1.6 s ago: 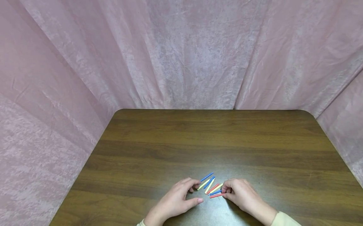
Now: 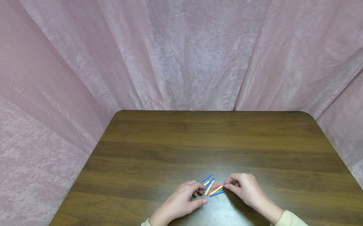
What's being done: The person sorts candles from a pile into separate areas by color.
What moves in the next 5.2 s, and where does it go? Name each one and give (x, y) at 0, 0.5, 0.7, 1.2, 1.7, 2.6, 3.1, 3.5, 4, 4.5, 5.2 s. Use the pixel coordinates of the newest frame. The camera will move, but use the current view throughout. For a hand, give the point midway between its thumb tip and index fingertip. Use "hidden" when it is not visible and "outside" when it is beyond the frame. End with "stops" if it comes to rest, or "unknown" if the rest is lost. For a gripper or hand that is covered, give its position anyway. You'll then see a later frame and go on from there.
red candle: (218, 185) (218, 172) (217, 169) (212, 162) stops
right hand: (223, 186) (222, 173) (221, 169) (217, 162) (215, 160) (215, 161) (214, 161) (216, 163) (221, 168) (224, 170) (225, 171)

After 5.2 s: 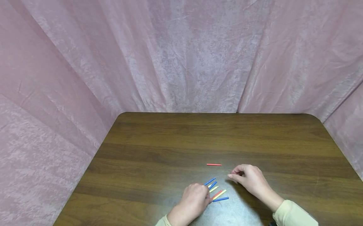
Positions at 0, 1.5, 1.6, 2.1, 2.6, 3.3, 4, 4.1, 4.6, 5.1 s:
red candle: (216, 195) (212, 185) (211, 183) (210, 174) (211, 170) (212, 165) (213, 163) stops
left hand: (207, 201) (202, 186) (201, 184) (200, 175) (201, 171) (202, 164) (205, 162) stops
right hand: (228, 175) (229, 185) (229, 186) (226, 192) (224, 196) (223, 198) stops

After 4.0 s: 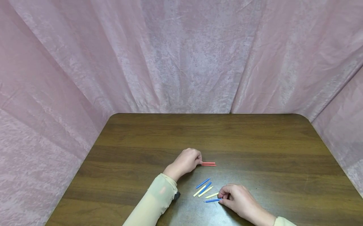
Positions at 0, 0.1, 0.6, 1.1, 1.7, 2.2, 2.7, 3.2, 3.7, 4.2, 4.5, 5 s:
blue candle: (213, 201) (213, 201) (213, 200) (213, 201) (213, 200) (213, 200) (214, 199) (214, 197) (213, 191) (211, 185) (209, 181) (202, 176)
left hand: (199, 162) (199, 162) (199, 161) (198, 162) (198, 162) (198, 162) (198, 165) (198, 170) (196, 176) (195, 179) (194, 182) (194, 186)
right hand: (217, 199) (217, 200) (218, 200) (219, 200) (218, 200) (218, 200) (219, 198) (219, 196) (218, 190) (217, 185) (215, 181) (208, 176)

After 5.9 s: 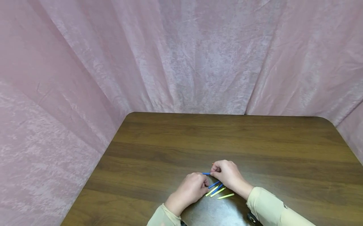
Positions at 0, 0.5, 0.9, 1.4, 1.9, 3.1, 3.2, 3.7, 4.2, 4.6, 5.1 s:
blue candle: (214, 185) (214, 185) (213, 185) (213, 184) (215, 184) (212, 181) (212, 182) (209, 180) (206, 178) (205, 176) (204, 176)
left hand: (206, 187) (206, 187) (206, 187) (206, 187) (207, 186) (201, 181) (201, 180) (199, 178) (197, 176) (195, 175) (194, 174)
right hand: (210, 173) (208, 174) (208, 174) (208, 174) (210, 173) (220, 177) (221, 178) (221, 181) (220, 183) stops

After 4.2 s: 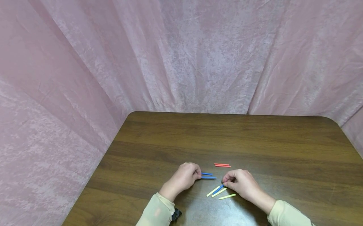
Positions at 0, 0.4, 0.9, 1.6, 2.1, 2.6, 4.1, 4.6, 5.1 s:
blue candle: (218, 189) (218, 189) (218, 189) (218, 189) (218, 189) (218, 189) (212, 180) (207, 178) (205, 175)
left hand: (198, 176) (197, 175) (196, 174) (195, 174) (195, 174) (195, 173) (200, 187) (201, 189) (201, 190)
right hand: (222, 183) (221, 184) (221, 184) (222, 185) (223, 186) (223, 187) (217, 180) (213, 177) (210, 176)

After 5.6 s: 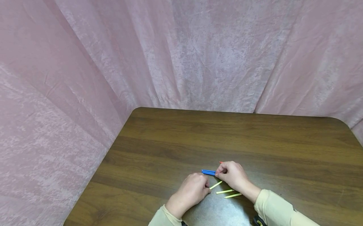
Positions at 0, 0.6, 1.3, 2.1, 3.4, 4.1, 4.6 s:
yellow candle: (216, 185) (216, 186) (216, 186) (216, 185) (218, 185) (219, 186) (226, 183)
left hand: (207, 189) (207, 189) (207, 189) (207, 189) (207, 189) (204, 186) (212, 182)
right hand: (215, 174) (215, 175) (216, 175) (217, 177) (229, 188) (233, 191) (237, 193)

